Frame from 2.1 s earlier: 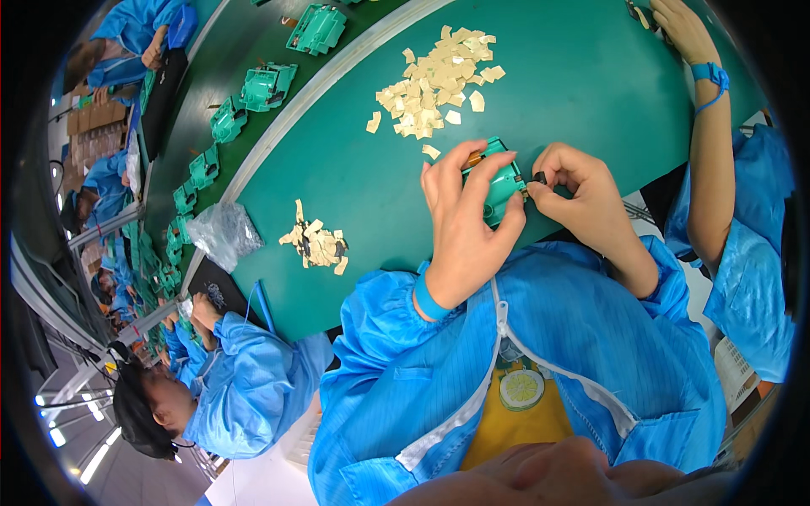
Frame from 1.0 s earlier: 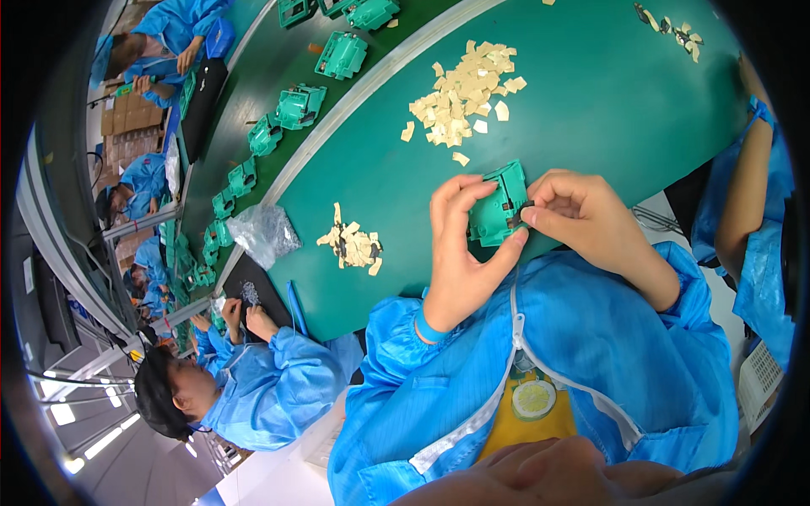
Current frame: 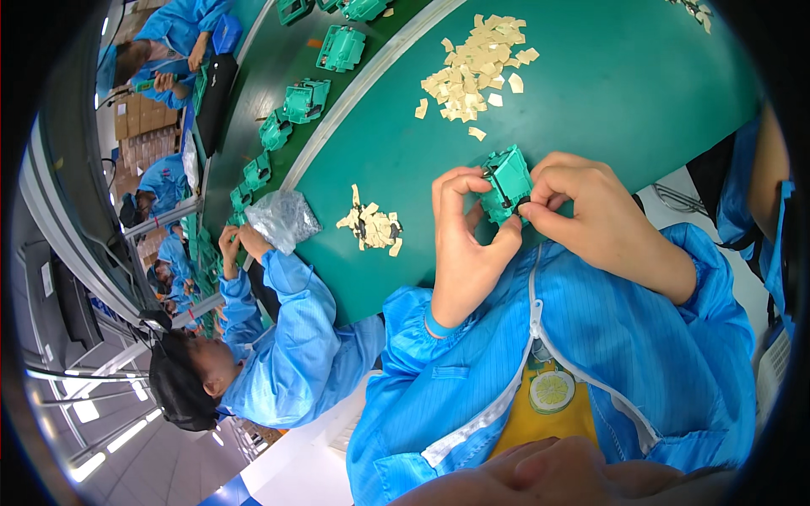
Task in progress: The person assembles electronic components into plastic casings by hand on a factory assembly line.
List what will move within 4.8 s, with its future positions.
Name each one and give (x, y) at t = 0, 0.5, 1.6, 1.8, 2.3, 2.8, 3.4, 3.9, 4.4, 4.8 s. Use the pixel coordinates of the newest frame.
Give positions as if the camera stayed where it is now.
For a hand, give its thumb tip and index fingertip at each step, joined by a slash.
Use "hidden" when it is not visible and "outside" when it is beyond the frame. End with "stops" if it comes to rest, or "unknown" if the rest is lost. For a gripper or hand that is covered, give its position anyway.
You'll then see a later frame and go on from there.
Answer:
green plastic casing: (505, 185) (497, 182) outside stops
left hand: (508, 221)/(487, 183) (510, 214)/(481, 173) (366, 181)/(360, 184) (369, 178)/(364, 180) (370, 139)/(365, 138) (467, 47)/(461, 38) (485, 49)/(458, 42) (488, 56)/(482, 51) (496, 61)/(489, 54) (505, 63)/(503, 61)
right hand: (532, 213)/(547, 211) (530, 188)/(533, 164) outside outside (489, 15)/(488, 11) (492, 48)/(489, 47) (500, 39)/(494, 41) (498, 41)/(491, 39) (509, 51)/(505, 52) (519, 57)/(518, 58)

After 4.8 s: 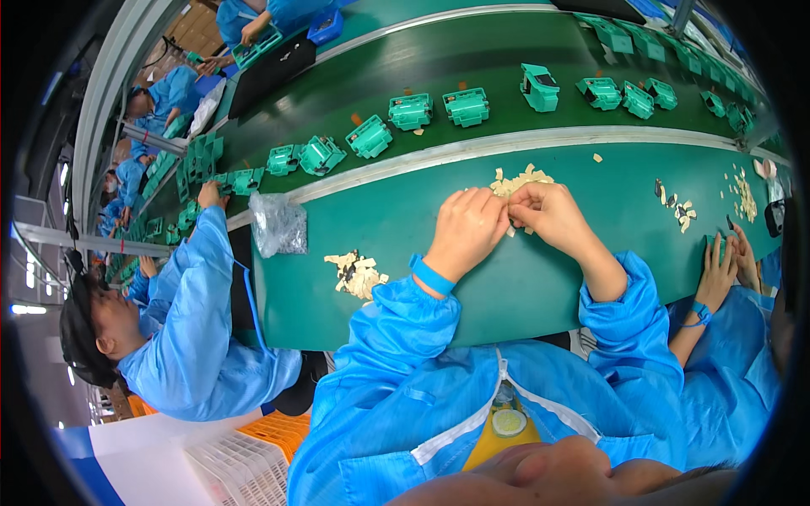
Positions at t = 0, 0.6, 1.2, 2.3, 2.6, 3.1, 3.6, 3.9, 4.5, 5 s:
green plastic casing: (539, 87) (539, 87) (539, 87) (539, 87) (539, 87) (539, 87) (539, 87) (539, 87) (539, 87) (512, 89)
small black adhesive strip: (509, 202) (520, 183) (521, 192) (531, 194) (526, 196) (530, 193) (530, 186) (528, 193) (524, 206) (533, 41)
left hand: (502, 209)/(502, 207) (496, 195)/(493, 189) (518, 203)/(515, 199) (524, 204)/(522, 200) (524, 205)/(521, 201) (526, 205)/(524, 198) (526, 196)/(522, 190) (520, 201)/(517, 197) (517, 211)/(514, 204) (500, 199)/(500, 190)
right hand: (513, 208)/(512, 208) (531, 187)/(525, 181) (528, 195)/(530, 190) (535, 199)/(536, 196) (534, 200)/(538, 197) (537, 202)/(542, 199) (555, 181)/(557, 179) (546, 187)/(547, 185) (525, 192)/(536, 206) (517, 83)/(544, 44)

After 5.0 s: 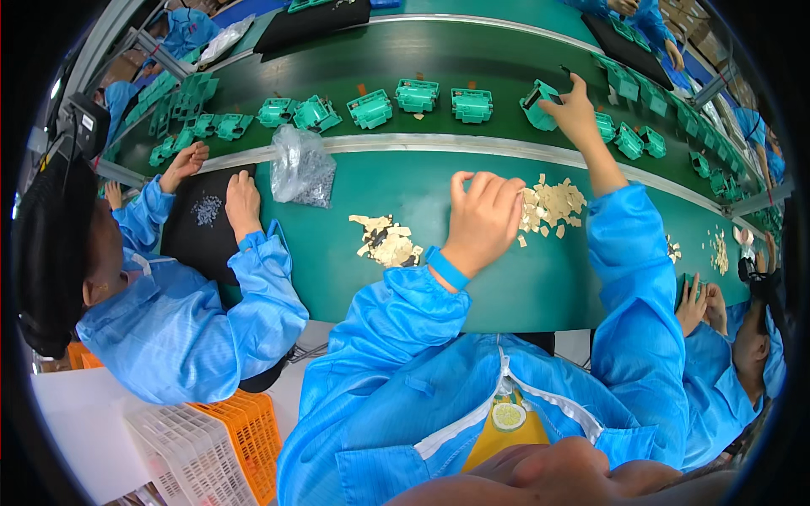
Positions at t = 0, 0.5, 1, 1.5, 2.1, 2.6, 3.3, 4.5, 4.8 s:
green plastic casing: (540, 105) (582, 254) (577, 292) (544, 289) (539, 286) (541, 285) (542, 286) (537, 292) (537, 295)
small black adhesive strip: (566, 71) (588, 220) (606, 250) (561, 298) (561, 301) (559, 302) (557, 302) (541, 310) (541, 312)
left hand: (516, 194)/(520, 186) (436, 467)/(572, 442) (565, 369)/(572, 330) (530, 314)/(549, 280) (531, 309)/(543, 280) (534, 308)/(545, 283) (532, 306)/(544, 282) (515, 321)/(526, 287) (512, 322)/(523, 291)
right hand: (541, 102)/(573, 75) (570, 275)/(594, 218) (579, 291)/(605, 255) (566, 295)/(568, 294) (552, 305)/(562, 304) (548, 306)/(558, 304) (547, 304)/(556, 304) (544, 313)/(542, 315) (545, 317)/(544, 317)

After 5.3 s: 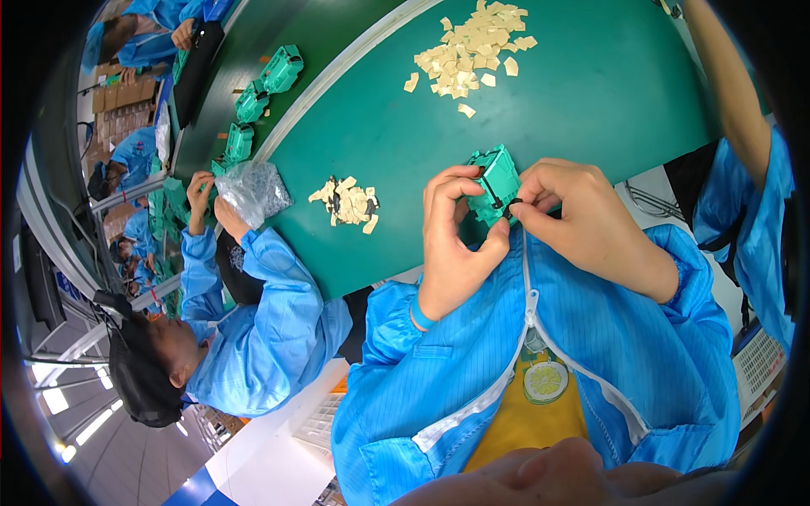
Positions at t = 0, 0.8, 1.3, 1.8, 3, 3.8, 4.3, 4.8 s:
green plastic casing: (494, 185) (424, 147) (329, 19) (310, 25) stops
small black adhesive strip: hidden hidden hidden hidden (463, 38) (486, 24) (497, 35) (497, 14)
left hand: (496, 223)/(479, 185) (468, 183)/(424, 151) (351, 204)/(334, 197) (349, 207)/(342, 205) (449, 25)/(450, 26) (481, 35)/(474, 25) (491, 40)/(484, 38) (502, 27)/(496, 20)
right hand: (520, 210)/(531, 205) (466, 147)/(473, 105) outside outside (474, 36)/(464, 32) (500, 30)/(496, 30) (508, 35)/(506, 33) (509, 15)/(506, 12)

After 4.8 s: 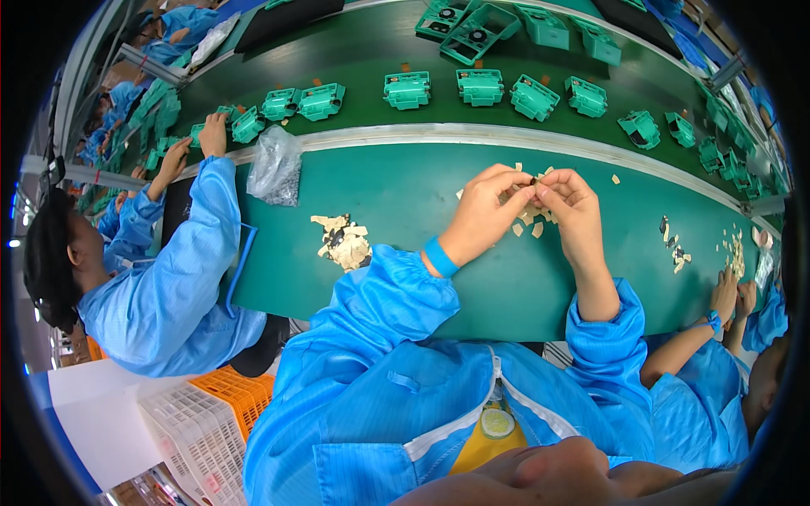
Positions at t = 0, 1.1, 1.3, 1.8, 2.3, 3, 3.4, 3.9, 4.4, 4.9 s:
small black adhesive strip: (533, 181) (543, 182) (545, 182) (545, 185) (550, 185) (566, 181) (569, 183) (583, 181) (584, 193) (584, 183)
left hand: (530, 193)/(529, 184) (537, 194)/(534, 190) (537, 197)/(535, 191) (541, 196)/(537, 190) (549, 197)/(542, 190) (553, 192)/(550, 184) (558, 190)/(554, 186) (563, 179)/(558, 183) (571, 184)/(570, 196) (568, 177)/(570, 185)
right hand: (540, 187)/(540, 182) (548, 187)/(542, 190) (549, 188)/(544, 192) (550, 190)/(548, 191) (554, 190)/(554, 190) (574, 185)/(567, 188) (579, 188)/(572, 188) (593, 184)/(591, 175) (582, 199)/(593, 177) (599, 188)/(590, 182)

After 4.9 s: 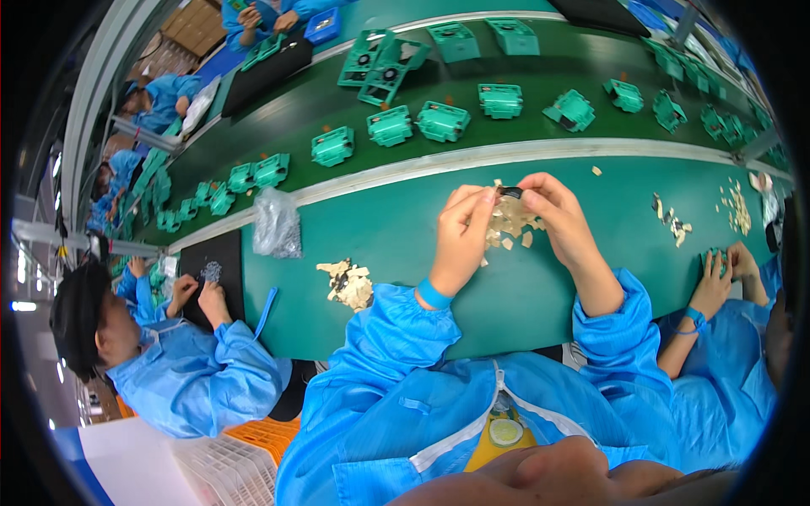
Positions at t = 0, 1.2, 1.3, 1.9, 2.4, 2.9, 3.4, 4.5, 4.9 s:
green plastic casing: (668, 110) (672, 110) (671, 94) (500, 312) (507, 299) (502, 303) (510, 319) (516, 316) (517, 316)
small black adhesive strip: (510, 191) hidden hidden hidden (568, 254) (557, 255) (574, 264) (553, 314) (551, 317)
left hand: (487, 192)/(498, 197) (552, 253)/(555, 233) (559, 254)/(562, 234) (491, 291)/(486, 273) (499, 321)/(495, 281) (502, 334)/(491, 270) (505, 336)/(489, 293) (515, 337)/(528, 292) (520, 331)/(531, 293)
right hand: (526, 192)/(520, 188) (671, 104)/(694, 105) (672, 94)/(691, 99) (552, 274)/(572, 224) (551, 299)/(571, 262) (549, 306)/(560, 270) (566, 304)/(573, 274) (549, 321)/(559, 315) (543, 324)/(556, 317)

